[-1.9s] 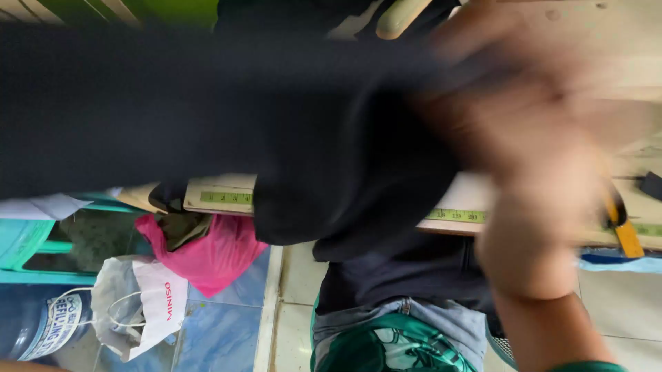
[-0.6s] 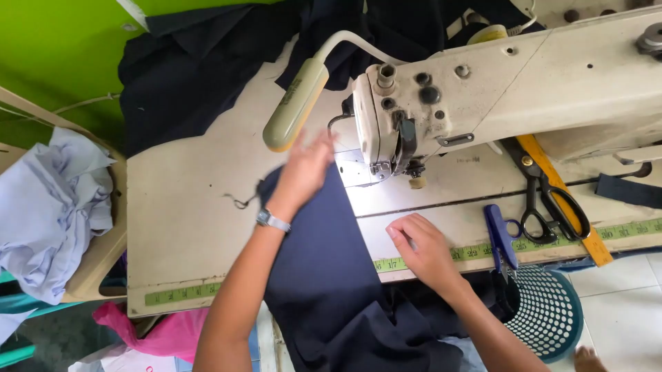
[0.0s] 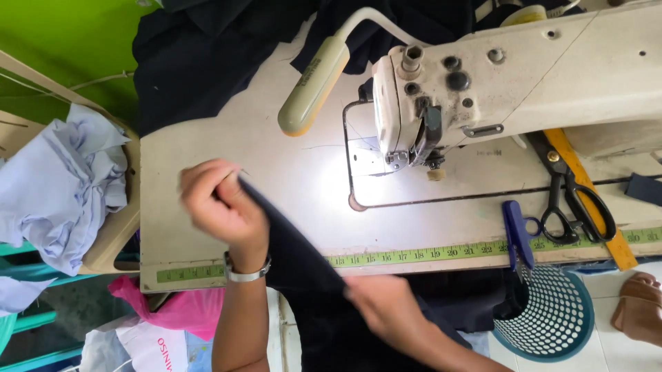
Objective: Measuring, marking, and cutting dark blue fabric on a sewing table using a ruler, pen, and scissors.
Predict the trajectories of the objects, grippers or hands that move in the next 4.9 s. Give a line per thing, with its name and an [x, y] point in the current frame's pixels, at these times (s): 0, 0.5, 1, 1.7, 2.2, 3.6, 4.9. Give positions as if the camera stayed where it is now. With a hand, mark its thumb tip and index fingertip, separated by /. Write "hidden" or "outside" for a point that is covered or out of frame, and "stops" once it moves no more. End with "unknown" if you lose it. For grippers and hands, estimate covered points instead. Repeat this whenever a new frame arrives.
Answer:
dark blue fabric piece: [310, 284] [363, 276] [330, 285] [338, 345] outside outside [325, 323]
left hand: [231, 172]/[241, 167] [358, 168]/[354, 174] [310, 160]/[313, 164] [327, 288]/[329, 272] outside unknown
right hand: [354, 292]/[349, 282] [439, 289]/[435, 275] [365, 259]/[369, 248] [431, 247]/[434, 235] [550, 332]/[567, 321] outside [368, 322]/[367, 335]

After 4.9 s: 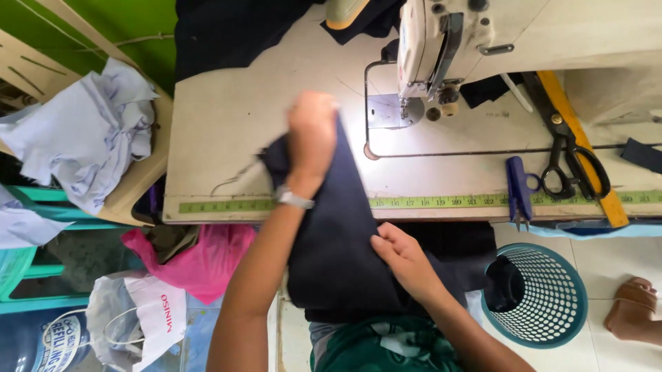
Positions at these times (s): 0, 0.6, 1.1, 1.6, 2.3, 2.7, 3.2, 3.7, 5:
dark blue fabric piece: [336, 232] [365, 242] [376, 248] [379, 245] [367, 237] [367, 236] [364, 229] [367, 231] [368, 214]
blue thread snips: [519, 190] [519, 190] [519, 190] [519, 190] [519, 190] [519, 190] [519, 190] [519, 190] [493, 173]
dark thread scrap: [236, 176] [327, 107] stops
left hand: [328, 102]/[331, 109] [405, 121]/[406, 122] [421, 164]/[414, 134] [419, 165]/[413, 133] [410, 149]/[405, 119] unknown
right hand: [374, 238]/[372, 250] [410, 249]/[420, 261] [429, 226]/[424, 220] [416, 140]/[410, 129] [421, 129]/[400, 111] [421, 130]/[403, 112] [420, 127]/[402, 106] [406, 139]/[393, 130] [481, 173]/[491, 154]

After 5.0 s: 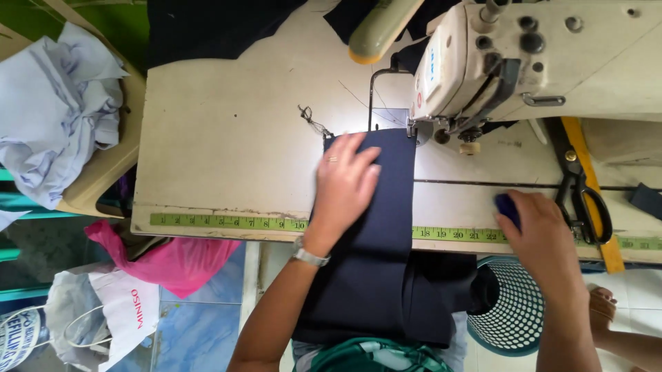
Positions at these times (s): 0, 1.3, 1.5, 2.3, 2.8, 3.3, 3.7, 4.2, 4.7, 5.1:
blue thread snips: [507, 209] [351, 149] [343, 144] [334, 145] [488, 193] [524, 219] stops
dark thread scrap: [311, 120] [308, 136] [304, 133] [304, 126] [304, 120] [465, 300] hidden hidden hidden hidden
left hand: [375, 167]/[376, 150] [316, 130]/[314, 129] [312, 128]/[311, 129] [312, 130]/[304, 133] [305, 127]/[302, 131] [422, 297]/[440, 286] [299, 260]/[308, 255] [326, 269]/[330, 266] [341, 266]/[339, 265] [345, 269]/[339, 259]
right hand: [499, 216]/[511, 195] [341, 156]/[353, 135] [338, 152]/[346, 140] [332, 154]/[341, 143] [471, 196]/[496, 177] [468, 309]/[465, 294] [503, 307]/[500, 297] [407, 274]/[410, 277] [412, 273]/[413, 282] [412, 274]/[407, 282]

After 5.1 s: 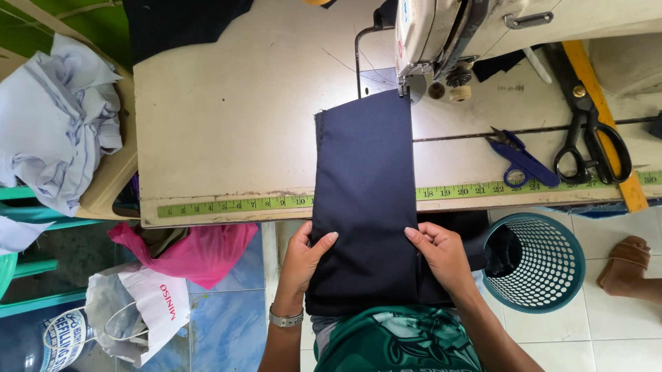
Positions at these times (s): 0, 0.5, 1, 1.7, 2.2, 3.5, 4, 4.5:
left hand: [340, 231]/[334, 223] [334, 227]/[332, 229] [339, 229]/[333, 234] [322, 231]/[318, 232] [330, 131]/[333, 109] [316, 142]/[318, 122] [350, 146]/[357, 120] [366, 152]/[358, 117]
right hand: [413, 232]/[409, 240] [418, 226]/[412, 232] [426, 218]/[422, 201] [391, 226]/[401, 186] [391, 226]/[399, 184] [335, 217]/[327, 203] [380, 168]/[375, 143] [386, 175]/[392, 143]

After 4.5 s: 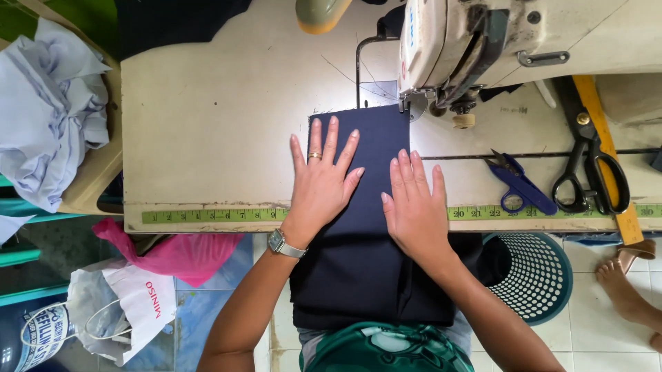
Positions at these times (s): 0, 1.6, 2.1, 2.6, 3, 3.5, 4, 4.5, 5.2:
yellow ruler: [606, 158] [606, 158] [606, 158] [606, 158] [606, 158] [606, 158] [617, 158] [569, 176] [423, 207]
left hand: [364, 168]/[358, 131] [398, 168]/[413, 137] [400, 167]/[414, 135] [402, 170]/[415, 137] [401, 171]/[417, 141] [403, 182]/[416, 159] [403, 180]/[416, 159] [398, 183]/[411, 160] [397, 181]/[409, 155]
right hand: [383, 193]/[391, 161] [618, 255]/[651, 205] unknown

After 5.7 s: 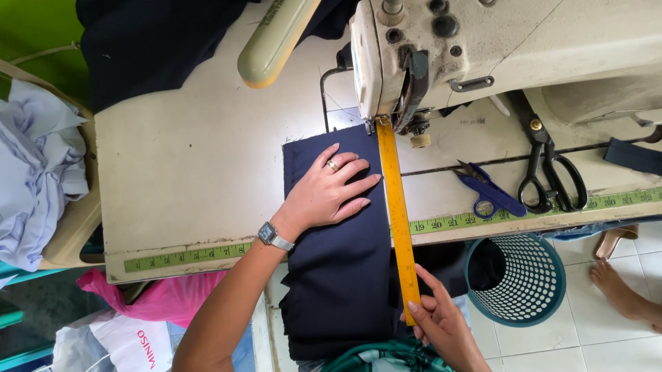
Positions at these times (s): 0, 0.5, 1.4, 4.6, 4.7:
dark blue fabric piece: [337, 243] [340, 242] [339, 242] [322, 205] [322, 202]
yellow ruler: [398, 220] [398, 221] [409, 209] stops
left hand: [368, 198]/[376, 180] [366, 197]/[377, 180] [365, 203]/[378, 189] [349, 142]/[360, 132] [347, 139]/[359, 129]
right hand: [411, 304]/[417, 267] [409, 303]/[416, 267] [431, 282]/[439, 250] unknown

